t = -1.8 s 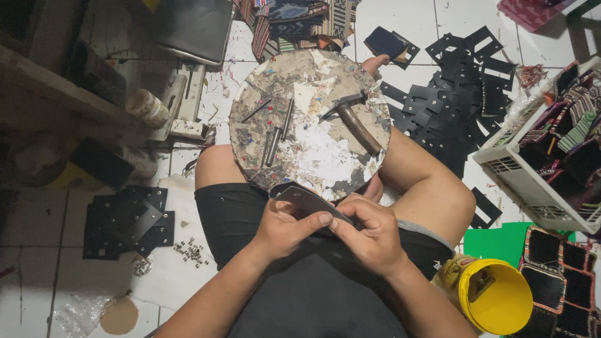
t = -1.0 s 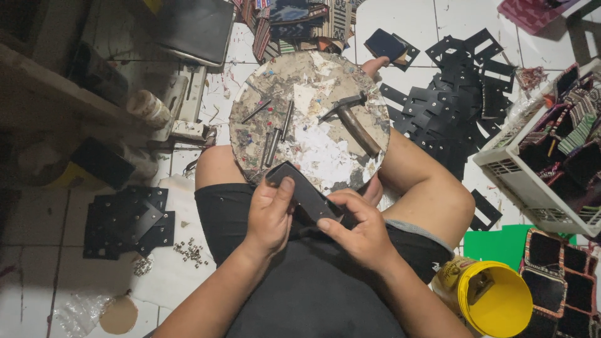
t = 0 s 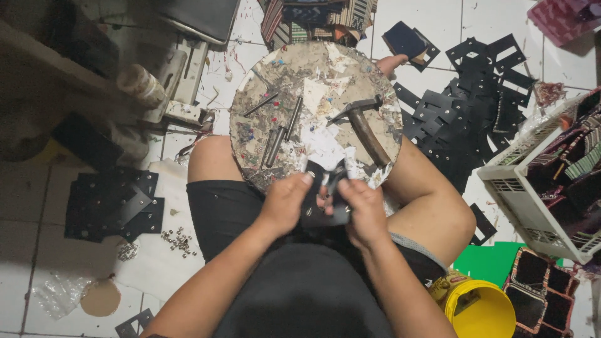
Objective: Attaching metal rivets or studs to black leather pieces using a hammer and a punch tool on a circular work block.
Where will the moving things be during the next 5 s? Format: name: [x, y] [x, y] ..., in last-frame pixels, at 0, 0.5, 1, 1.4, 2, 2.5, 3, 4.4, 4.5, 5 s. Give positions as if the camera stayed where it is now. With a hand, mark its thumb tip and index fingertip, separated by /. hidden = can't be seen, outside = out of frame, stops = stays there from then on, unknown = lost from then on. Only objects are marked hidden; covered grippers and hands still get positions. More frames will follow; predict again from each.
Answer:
black leather piece with slot and studs: [325, 195] [315, 153] [311, 152] [316, 154] [317, 181] [341, 227] [339, 230] [323, 186] [321, 185] [320, 181]
left hand: [313, 179]/[323, 193] [303, 159]/[293, 136] [317, 163]/[320, 147] [328, 159]/[330, 161] [321, 167]/[314, 167] [342, 198]/[346, 197] [343, 202]/[350, 200] [325, 168]/[323, 154] [304, 142]/[306, 140] [251, 107]/[250, 102]
right hand: [339, 180]/[334, 184] [347, 172]/[345, 160] [333, 173]/[336, 166] [333, 171]/[340, 170] [327, 182]/[331, 181] [360, 199]/[361, 184] [360, 202]/[364, 187] [340, 173]/[346, 157] [342, 169]/[347, 155] [340, 159]/[346, 152]

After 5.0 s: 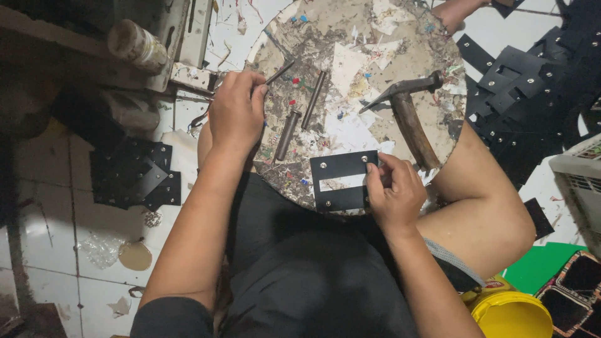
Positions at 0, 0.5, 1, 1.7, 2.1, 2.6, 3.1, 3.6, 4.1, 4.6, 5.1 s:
black leather piece with slot and studs: [345, 181] [345, 180] [343, 181] [345, 179] [345, 179] [353, 177] stops
thin metal rod: [276, 75] [270, 92] [263, 104] [277, 119] stops
slim metal punch: hidden hidden hidden hidden [372, 206] [389, 163] [394, 160] stops
left hand: [263, 89]/[261, 83] [261, 114]/[271, 101] [252, 124]/[254, 114] [271, 160]/[269, 148] [347, 209]/[357, 203] [359, 178]/[366, 164] [362, 175]/[368, 162] stops
right hand: [371, 163]/[380, 156] [372, 167]/[382, 159] [374, 177]/[383, 169] [396, 182]/[401, 176] [363, 206]/[360, 193] [398, 167]/[399, 159] [399, 162]/[397, 159] [404, 162]/[400, 158] [403, 160]/[399, 156] [400, 160]/[397, 155] [396, 159]/[394, 155]

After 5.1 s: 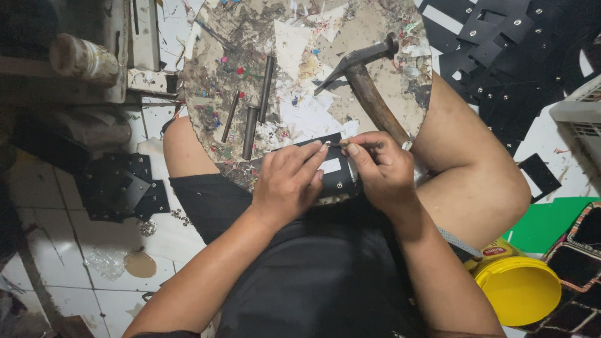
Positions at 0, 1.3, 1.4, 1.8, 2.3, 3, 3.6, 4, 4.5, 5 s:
hammer with wooden handle: [365, 89] [365, 89] [365, 89] [365, 89] [365, 89] [365, 89] [365, 89] [364, 91] [435, 128] [408, 169]
slim metal punch: [352, 145] [348, 148] [349, 149] [356, 157] [305, 151] [311, 136] [322, 142] [329, 143] [336, 143] [339, 144]
left hand: [324, 170]/[329, 149] [321, 174]/[325, 155] [321, 175]/[325, 155] [318, 161]/[320, 143] [312, 158]/[316, 152] [323, 141]/[324, 142] [328, 146]/[328, 146] [327, 150]/[329, 147] stops
right hand: [354, 145]/[352, 140] [348, 146]/[348, 143] [345, 149]/[345, 146] [358, 156]/[356, 153] [325, 185]/[328, 172] [327, 178]/[332, 166] [326, 179]/[332, 167] [375, 137]/[391, 122] [396, 161]/[410, 164] [396, 202]/[400, 201]

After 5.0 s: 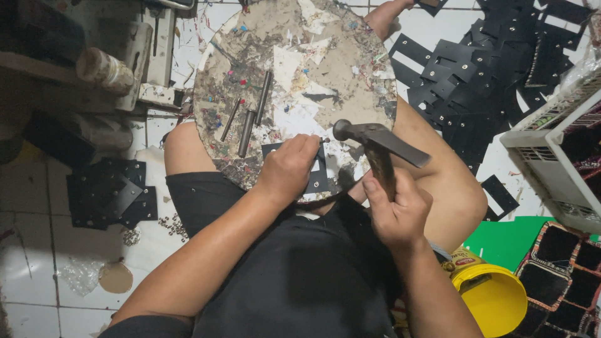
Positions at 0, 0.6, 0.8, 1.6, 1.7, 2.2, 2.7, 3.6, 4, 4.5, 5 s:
hammer with wooden handle: [379, 160] [361, 157] [388, 146] [343, 166] [343, 166] [342, 166] [340, 167] [359, 170] [357, 157] [343, 168] [345, 170]
slim metal punch: [323, 141] [316, 141] [291, 134] [292, 133] [293, 134] [295, 135] [305, 141] [297, 139] [294, 137] [287, 136] [288, 134]
left hand: [311, 149]/[313, 146] [311, 148]/[312, 147] [299, 140]/[300, 141] [302, 138]/[304, 140] [302, 138]/[305, 139] [304, 139]/[305, 140] [309, 144]/[309, 144] [311, 149]/[311, 148] [300, 144]/[300, 147] [297, 140]/[298, 142] [297, 140]/[300, 135]
right hand: [368, 176]/[372, 177] [357, 175]/[367, 178] [378, 165]/[371, 178] [346, 178]/[351, 184] [348, 179]/[352, 186] [348, 177]/[353, 185] [343, 181]/[352, 185] [362, 178]/[369, 179] [356, 173]/[362, 176] [341, 181]/[348, 188] [341, 181]/[348, 185]

